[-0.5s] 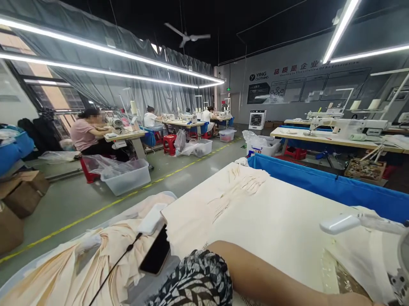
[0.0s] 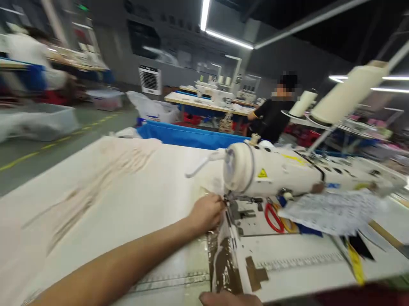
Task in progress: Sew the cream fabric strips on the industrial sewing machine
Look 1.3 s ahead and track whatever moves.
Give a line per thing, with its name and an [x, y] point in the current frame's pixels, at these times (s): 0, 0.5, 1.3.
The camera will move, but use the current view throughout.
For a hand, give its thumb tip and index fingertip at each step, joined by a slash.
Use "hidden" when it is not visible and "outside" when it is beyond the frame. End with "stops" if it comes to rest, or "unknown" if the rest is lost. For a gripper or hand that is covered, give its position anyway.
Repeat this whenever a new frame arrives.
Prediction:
cream fabric strip: [224, 234] [216, 227] [224, 242]

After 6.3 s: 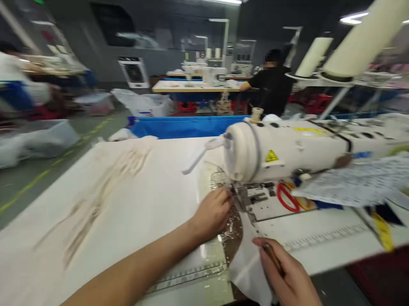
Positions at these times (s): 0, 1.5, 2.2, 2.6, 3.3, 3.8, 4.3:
cream fabric strip: [248, 259] [233, 229] [233, 225] [232, 225] [232, 226] [232, 226] [234, 232]
left hand: [228, 207]/[236, 201] [230, 201]/[236, 201] [236, 198]/[232, 200] [235, 197]/[231, 200] [234, 200]/[233, 197] [233, 197]/[232, 198] [236, 201]/[242, 202]
right hand: [263, 255]/[255, 244] [226, 269]/[226, 262] [251, 226]/[247, 223] [250, 225]/[246, 220] [246, 225]/[243, 215] stops

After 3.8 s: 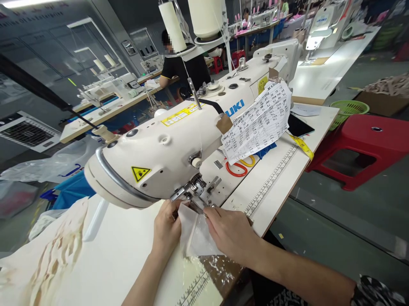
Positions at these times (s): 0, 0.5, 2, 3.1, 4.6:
cream fabric strip: [196, 234] [198, 239] [208, 257] [199, 238] [173, 220]
wooden-handled awl: hidden hidden [232, 245] [216, 229] [239, 224]
left hand: [185, 207]/[185, 208] [186, 210]/[193, 206] [196, 226]/[197, 205] [196, 226]/[196, 206] [201, 230]/[201, 210]
right hand: [210, 220]/[205, 214] [212, 219]/[206, 212] [244, 246]/[231, 250] [225, 233]/[215, 232] [235, 225]/[232, 230]

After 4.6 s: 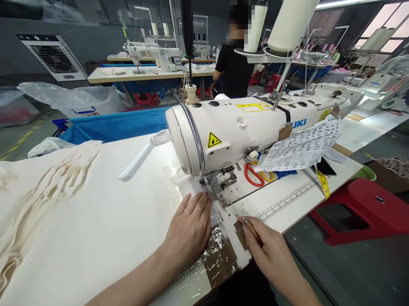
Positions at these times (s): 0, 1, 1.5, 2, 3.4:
cream fabric strip: [198, 196] [186, 185] [181, 179] [179, 178] [164, 180]
wooden-handled awl: [250, 227] [241, 219] [216, 227] [212, 208] hidden
left hand: [209, 217]/[212, 200] [208, 213]/[209, 194] [202, 206]/[208, 192] [200, 203]/[206, 190] outside
right hand: [246, 226]/[240, 230] [244, 226]/[235, 212] [212, 221]/[205, 215] [216, 219]/[206, 209] [146, 267]/[150, 238]

